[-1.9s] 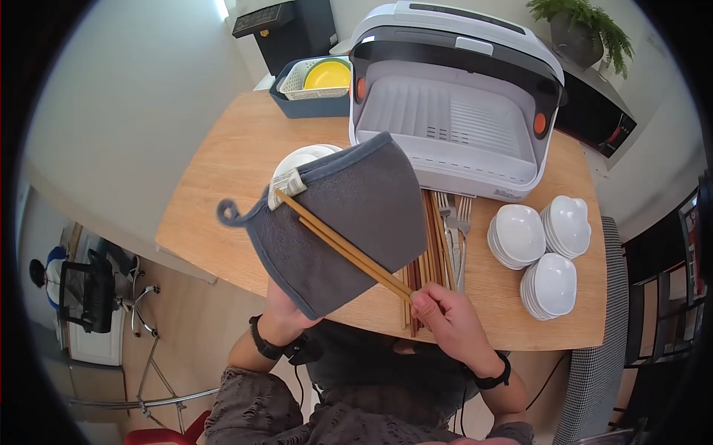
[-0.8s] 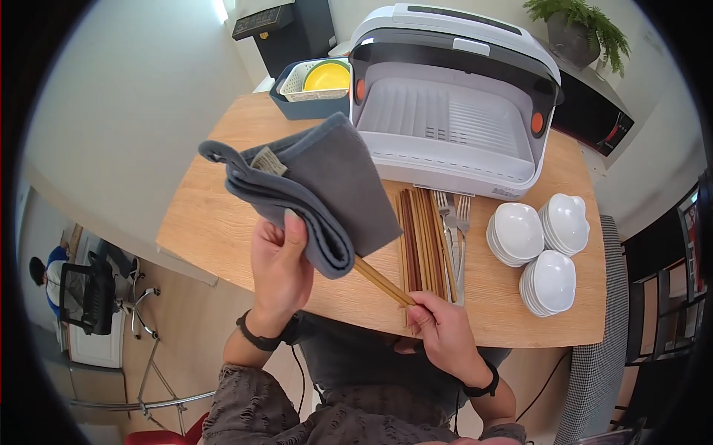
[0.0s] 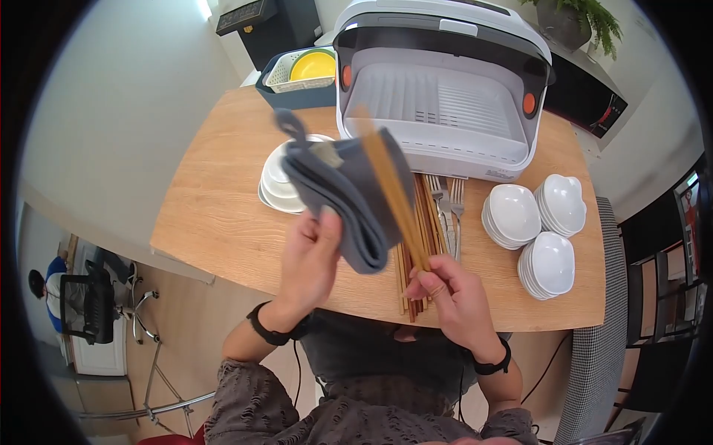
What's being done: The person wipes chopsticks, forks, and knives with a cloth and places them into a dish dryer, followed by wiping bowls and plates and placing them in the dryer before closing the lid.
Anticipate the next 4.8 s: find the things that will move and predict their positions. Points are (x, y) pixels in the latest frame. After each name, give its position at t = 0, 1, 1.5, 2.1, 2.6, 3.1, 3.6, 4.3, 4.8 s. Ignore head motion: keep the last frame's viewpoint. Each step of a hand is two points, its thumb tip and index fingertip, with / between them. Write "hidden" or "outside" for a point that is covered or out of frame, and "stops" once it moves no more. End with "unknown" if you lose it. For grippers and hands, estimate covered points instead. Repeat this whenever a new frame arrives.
gray cloth: (348, 195) (424, 271) (411, 271) (364, 231) (307, 234) (317, 243) (326, 239) (325, 244) (329, 246)
pair of light wooden chopsticks: (397, 200) (479, 267) (515, 264) (401, 283) (442, 152) (426, 147) (433, 147) stops
left hand: (328, 208)/(351, 202) (398, 281)/(404, 255) (391, 281)/(392, 255) (339, 255)/(341, 235) (256, 246)/(288, 222) (265, 256)/(288, 232) (276, 250)/(299, 227) (272, 259)/(296, 232) (278, 263)/(300, 238)
right hand: (426, 272)/(419, 275) (530, 275)/(509, 257) (477, 268)/(464, 260) (418, 311)/(429, 307) (487, 168)/(483, 163) (457, 143)/(458, 142) (413, 231)/(429, 228) (422, 250)/(438, 253) (427, 242)/(440, 246)

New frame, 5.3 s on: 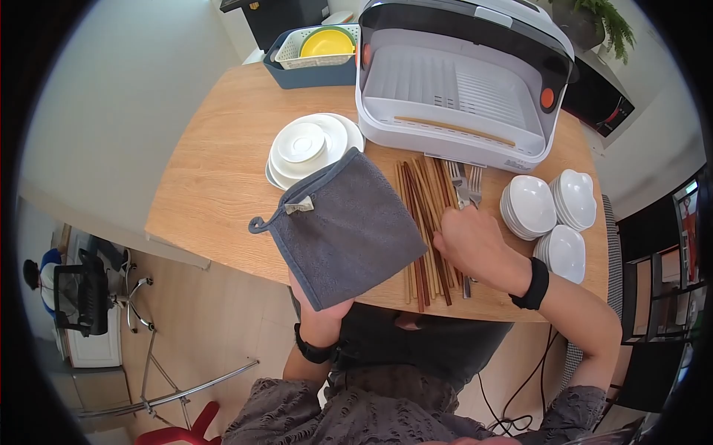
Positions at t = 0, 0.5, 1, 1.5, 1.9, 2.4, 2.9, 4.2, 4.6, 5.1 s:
gray cloth: (346, 228) (345, 228) (378, 231) (349, 209) (395, 233) (457, 285) (448, 284) (324, 213) (319, 205) (303, 209)
pair of light wooden chopsticks: (440, 217) (433, 221) (392, 233) (387, 235) (348, 212) (487, 237) (518, 206) (375, 245) (378, 239) (469, 121)
left hand: (292, 246)/(318, 221) (288, 246)/(312, 220) (333, 240)/(367, 220) (316, 224)/(343, 200) (385, 244)/(395, 220) (448, 291)/(446, 254) (440, 287)/(436, 258) (295, 222)/(318, 204) (279, 206)/(303, 192) (264, 209)/(292, 189)
right hand: (448, 234)/(455, 239) (444, 234)/(458, 239) (438, 275)/(449, 264) (449, 252)/(445, 258) (440, 267)/(439, 261) (482, 249)/(463, 240) (479, 234)/(465, 235) (431, 263)/(427, 273) (445, 266)/(440, 267) (527, 148)/(522, 149)

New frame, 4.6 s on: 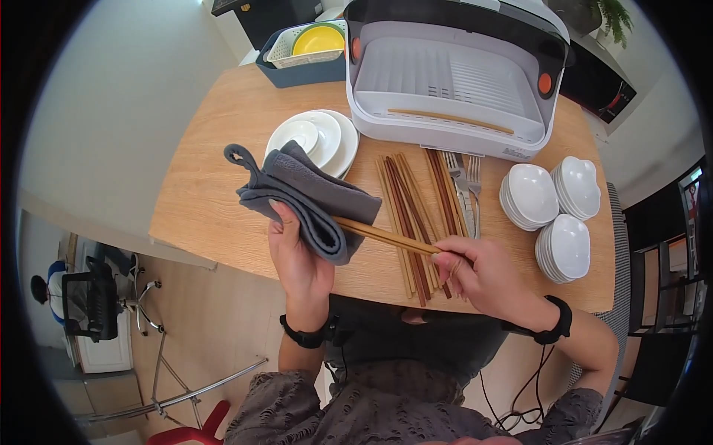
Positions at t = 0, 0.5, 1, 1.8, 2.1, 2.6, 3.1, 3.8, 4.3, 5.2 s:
gray cloth: (310, 200) (296, 205) (296, 209) (303, 219) (306, 221) (312, 226) (314, 226) (357, 226) (314, 216) (294, 213)
pair of light wooden chopsticks: (373, 233) (464, 109) (457, 119) stops
pair of light wooden chopsticks: hidden hidden hidden hidden hidden (425, 214) (430, 208) (368, 241) (356, 243) (352, 243)
left hand: (269, 204)/(293, 188) (257, 207)/(285, 186) (251, 205)/(278, 176) (262, 227)/(280, 197) (262, 233)/(283, 202) (269, 236)/(294, 205) (271, 237)/(295, 206) (305, 223)/(341, 203) (262, 215)/(293, 193) (246, 223)/(261, 193)
right hand: (441, 258)/(436, 260) (525, 134)/(520, 135) (511, 126)/(508, 119) (429, 231)/(448, 227) (429, 233)/(448, 236) (427, 229)/(444, 233) (439, 221)/(451, 220) (406, 266)/(413, 262) (419, 271)/(422, 276) (431, 269)/(425, 277)

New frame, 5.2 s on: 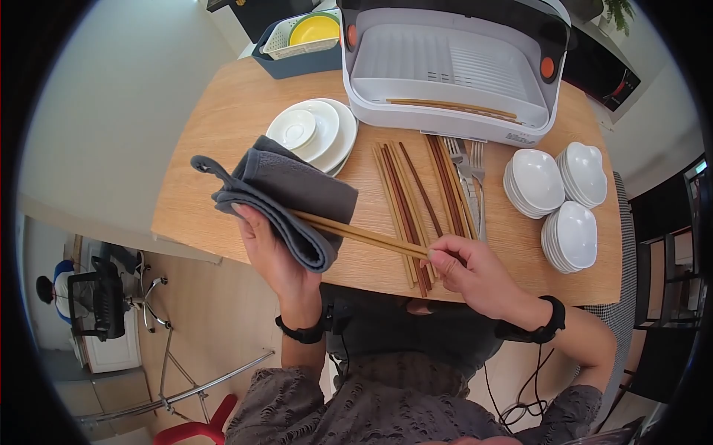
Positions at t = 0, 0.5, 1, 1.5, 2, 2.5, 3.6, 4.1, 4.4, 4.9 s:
gray cloth: (290, 201) (320, 208) (321, 204) (379, 229) (453, 299) (444, 302) (328, 225) stops
pair of light wooden chopsticks: (351, 231) (370, 230) (409, 164) (341, 182) (475, 216) (490, 193) (447, 104) stops
left hand: (240, 212)/(255, 182) (278, 213)/(297, 191) (264, 206)/(294, 183) (353, 216)/(380, 204) (456, 281)/(469, 273) (448, 284)/(461, 277) (288, 237)/(319, 210) (279, 238)/(308, 208) unknown
right hand: (432, 257)/(427, 266) (436, 249)/(427, 257) (456, 242)/(447, 255) (446, 236)/(443, 231) (473, 194)/(455, 221) (478, 206)/(465, 214) (471, 128)/(471, 123) (420, 224)/(437, 218) (428, 218)/(440, 217) (419, 224)/(439, 222)

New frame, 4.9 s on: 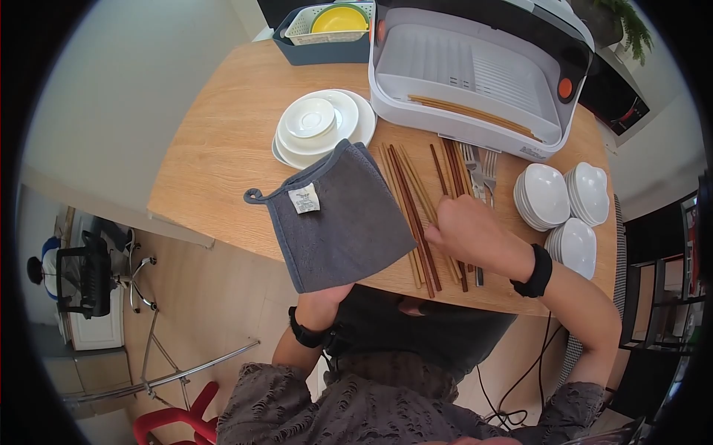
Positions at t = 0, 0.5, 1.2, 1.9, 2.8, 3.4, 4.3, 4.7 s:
gray cloth: (339, 219) (340, 223) (358, 210) (352, 201) (371, 214) (449, 292) (431, 308) (366, 271)
pair of light wooden chopsticks: (431, 214) (447, 202) (389, 237) (390, 230) (369, 216) (458, 248) (526, 159) (493, 103)
left hand: (293, 231)/(326, 205) (298, 232)/(329, 209) (315, 202)/(351, 185) (315, 203)/(347, 184) (343, 203)/(373, 199) (450, 270)/(463, 278) (432, 284)/(446, 289) (387, 285)/(373, 224)
right hand: (434, 226)/(453, 226) (451, 216)/(467, 217) (424, 265)/(437, 267) (436, 251)/(437, 264) (429, 260)/(426, 263) (472, 201)/(455, 221) (511, 164)/(502, 170) (519, 121)/(518, 117)

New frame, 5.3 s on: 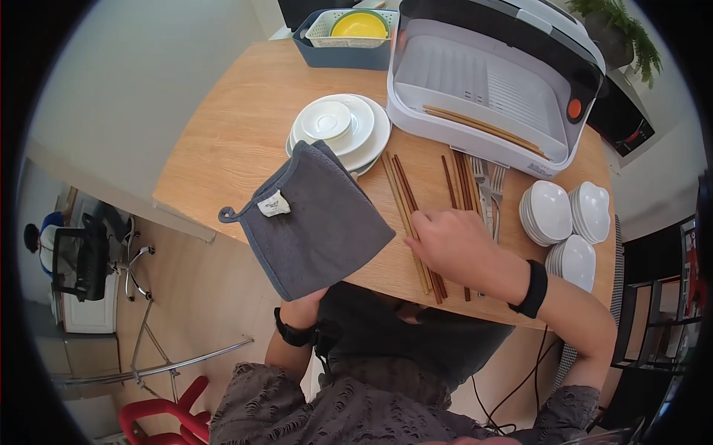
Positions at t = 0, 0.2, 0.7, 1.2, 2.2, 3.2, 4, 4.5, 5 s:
gray cloth: (314, 222) (316, 225) (328, 227) (375, 232) (400, 234) (449, 319) (400, 269) (402, 244) (336, 214)
pair of light wooden chopsticks: (405, 222) (410, 221) (430, 218) (386, 224) (365, 205) (502, 217) (594, 203) (426, 270) (493, 130)
reddish brown chopsticks: (419, 222) (426, 219) (450, 217) stops
left hand: (269, 226)/(302, 197) (269, 228)/(302, 199) (282, 230)/(318, 204) (327, 234)/(358, 216) (392, 238)/(406, 220) (456, 309)/(463, 308) (383, 276)/(412, 246) (370, 229)/(393, 214) (304, 200)/(341, 179)
right hand: (415, 237)/(430, 231) (423, 241)/(434, 234) (448, 241)/(453, 237) (426, 258)/(443, 259) (439, 268)/(440, 260) (493, 211)/(478, 225) (581, 211)/(561, 211) (444, 300)/(461, 299) (521, 154)/(528, 153)

